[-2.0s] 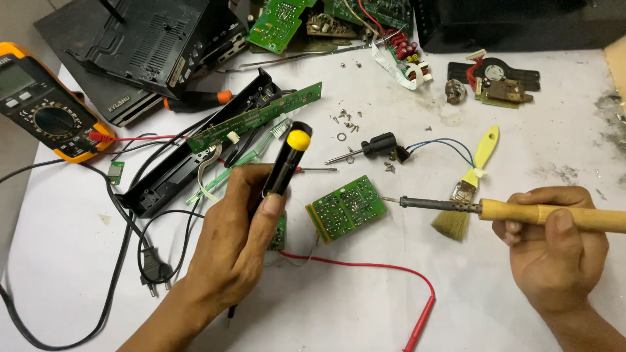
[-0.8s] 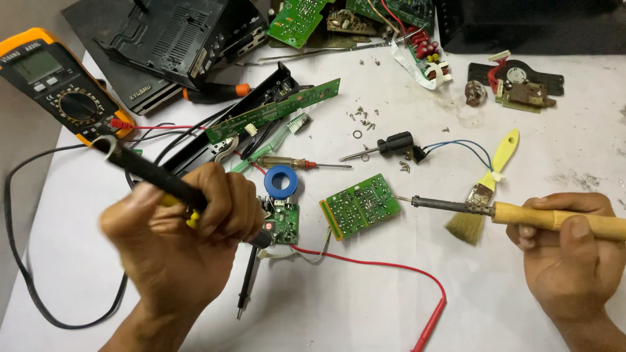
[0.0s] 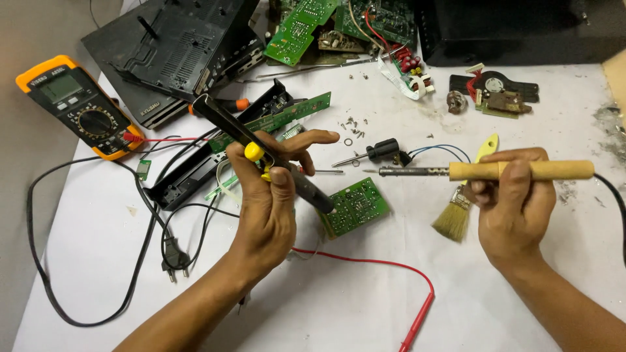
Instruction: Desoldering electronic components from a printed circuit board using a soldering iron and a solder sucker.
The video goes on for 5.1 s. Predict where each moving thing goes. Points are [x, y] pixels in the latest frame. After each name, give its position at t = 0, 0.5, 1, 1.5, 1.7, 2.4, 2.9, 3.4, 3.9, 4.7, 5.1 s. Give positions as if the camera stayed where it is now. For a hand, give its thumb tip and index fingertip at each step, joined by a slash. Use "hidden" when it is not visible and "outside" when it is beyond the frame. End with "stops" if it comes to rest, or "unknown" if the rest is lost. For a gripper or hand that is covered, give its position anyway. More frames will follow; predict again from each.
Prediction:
black solder sucker with yellow plunger: [266, 158] [260, 178] [270, 180] [272, 182] [268, 181] [261, 173] [264, 181] [319, 172] [337, 163] [339, 165] [341, 166]
soldering iron with wooden handle: [479, 171] [468, 196] [466, 207] stops
left hand: [275, 168]/[283, 163] [299, 195]/[281, 177] [307, 193]/[288, 182] [311, 195]/[293, 183] [307, 192]/[289, 183] [295, 183]/[274, 173] [302, 192]/[284, 179] [348, 209]/[333, 173] [354, 192]/[346, 161] [354, 192]/[348, 165] [356, 194]/[346, 166]
right hand: [518, 157]/[494, 168] [503, 185]/[489, 190] [491, 199]/[486, 200] stops

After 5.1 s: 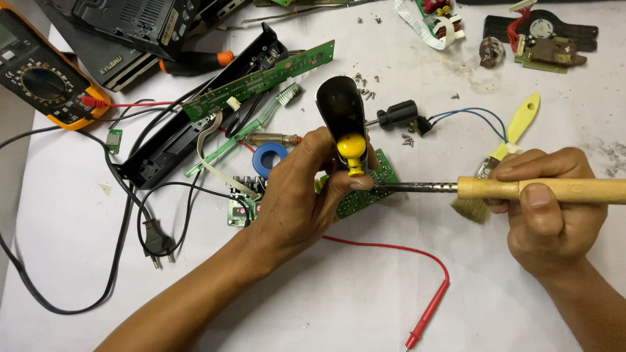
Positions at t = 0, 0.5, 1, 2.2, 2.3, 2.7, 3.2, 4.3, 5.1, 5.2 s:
black solder sucker with yellow plunger: [349, 139] [376, 147] [213, 129] [151, 165] [159, 154] [181, 140] [221, 142] [289, 173] [295, 173] [296, 173]
soldering iron with wooden handle: [492, 190] [510, 180] [502, 185] [498, 185] [498, 186] [497, 185] [490, 192] stops
left hand: [367, 174]/[356, 139] [377, 183]/[373, 151] [258, 178]/[244, 139] [6, 158]/[169, 197] [117, 143]/[181, 205] [159, 125]/[203, 176] [255, 187]/[242, 135] [326, 194]/[318, 164] [331, 195]/[328, 165] [332, 194]/[326, 164]
right hand: [529, 184]/[517, 177] [560, 181]/[542, 174] [548, 182]/[532, 177] [545, 184]/[531, 177] [544, 184]/[533, 176] [543, 183]/[533, 176] [531, 189]/[522, 179] [532, 197]/[519, 187] stops

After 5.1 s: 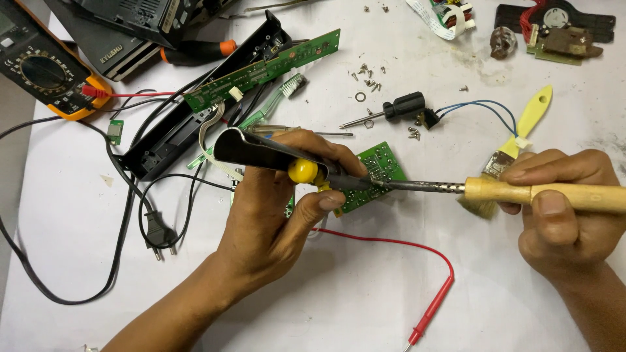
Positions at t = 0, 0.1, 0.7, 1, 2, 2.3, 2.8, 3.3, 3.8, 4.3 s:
black solder sucker with yellow plunger: [298, 165] [300, 165] [286, 157] [298, 159] [319, 155] [324, 158] [391, 145] [209, 123] [260, 138] [277, 139]
soldering iron with wooden handle: [497, 191] [496, 190] [497, 190] [497, 191] [496, 192] [496, 194] [511, 192] [501, 192] [495, 192] [495, 192]
left hand: [336, 188]/[333, 158] [337, 188]/[331, 157] [327, 185]/[315, 147] [337, 186]/[325, 148] [354, 185]/[345, 142] [359, 188]/[352, 149] [393, 191]/[390, 132] [244, 146]/[230, 110] [295, 162]/[277, 130] [312, 162]/[299, 133]
right hand: [543, 192]/[527, 178] [544, 192]/[529, 178] [543, 191]/[528, 179] [545, 194]/[529, 180] [543, 197]/[529, 183] [543, 195]/[525, 185] [574, 197]/[545, 183] [551, 197]/[528, 187] [543, 196]/[528, 182] [542, 195]/[522, 184]

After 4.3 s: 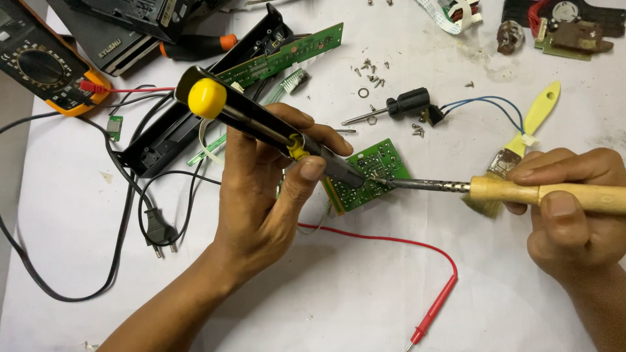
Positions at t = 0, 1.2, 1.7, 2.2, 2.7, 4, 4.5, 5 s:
black solder sucker with yellow plunger: [279, 135] [212, 113] [164, 171] [208, 122] [169, 156] [284, 130] [320, 148] [337, 147]
left hand: [315, 160]/[302, 129] [147, 107]/[247, 135] [54, 157]/[183, 211] [201, 156]/[247, 124] [117, 145]/[188, 192] [333, 174]/[289, 121] [359, 178]/[321, 129] [361, 176]/[337, 138]
right hand: [549, 194]/[528, 182] [547, 187]/[534, 177] [546, 189]/[531, 178] [545, 189]/[531, 178] [547, 192]/[530, 179] [547, 197]/[528, 184] [548, 198]/[530, 183] [567, 196]/[540, 179]

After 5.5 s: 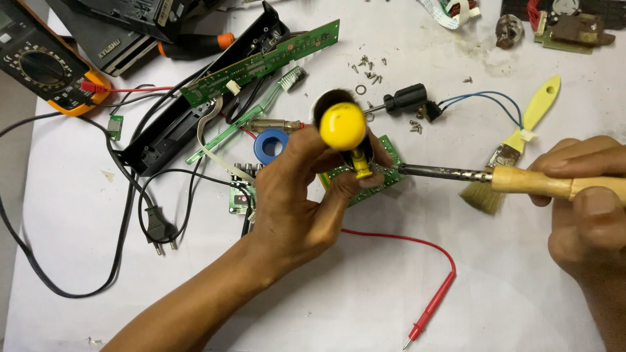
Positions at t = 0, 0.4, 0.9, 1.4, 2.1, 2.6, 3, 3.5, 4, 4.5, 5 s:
black solder sucker with yellow plunger: [350, 142] [236, 96] [156, 127] [194, 136] [243, 113] [259, 97] [350, 157] [358, 159] [367, 150] [344, 139] [261, 102]
soldering iron with wooden handle: [518, 181] [507, 185] [500, 184] [499, 184] [499, 186] [499, 187] [498, 187] [498, 190] [502, 189] [528, 177] [539, 161]
left hand: [353, 166]/[349, 129] [261, 137]/[229, 88] [8, 111]/[180, 178] [208, 142]/[220, 148] [299, 159]/[286, 89] [296, 135]/[283, 79] [380, 188]/[371, 153] [375, 186]/[378, 156] [384, 185]/[377, 158] [363, 178]/[349, 131] [257, 129]/[260, 75]
right hand: [591, 191]/[556, 174] [571, 191]/[542, 176] [557, 189]/[539, 174] [554, 190]/[534, 175] [552, 193]/[537, 177] [549, 194]/[537, 176] [551, 193]/[535, 177] [551, 198]/[535, 177] [556, 199]/[538, 179] [606, 184]/[566, 173] [623, 157]/[584, 153]

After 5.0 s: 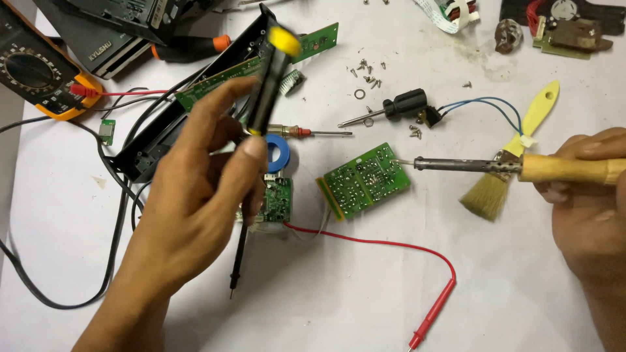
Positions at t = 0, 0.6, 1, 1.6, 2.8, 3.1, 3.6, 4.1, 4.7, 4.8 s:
black solder sucker with yellow plunger: [261, 112] [232, 138] [214, 166] stops
soldering iron with wooden handle: [538, 169] [549, 144] [555, 146] [554, 156] [510, 206] stops
left hand: [256, 141]/[259, 85] [238, 158]/[215, 112] [362, 230]/[329, 160] [359, 211]/[329, 163] [360, 214]/[332, 171] stops
right hand: [623, 166]/[582, 162] outside/[582, 133] outside/[593, 134] outside/[590, 149] [570, 204]/[558, 198] [564, 211]/[559, 199] [566, 208]/[562, 196] [569, 208]/[561, 197] [571, 202]/[561, 196] [565, 205]/[557, 196]

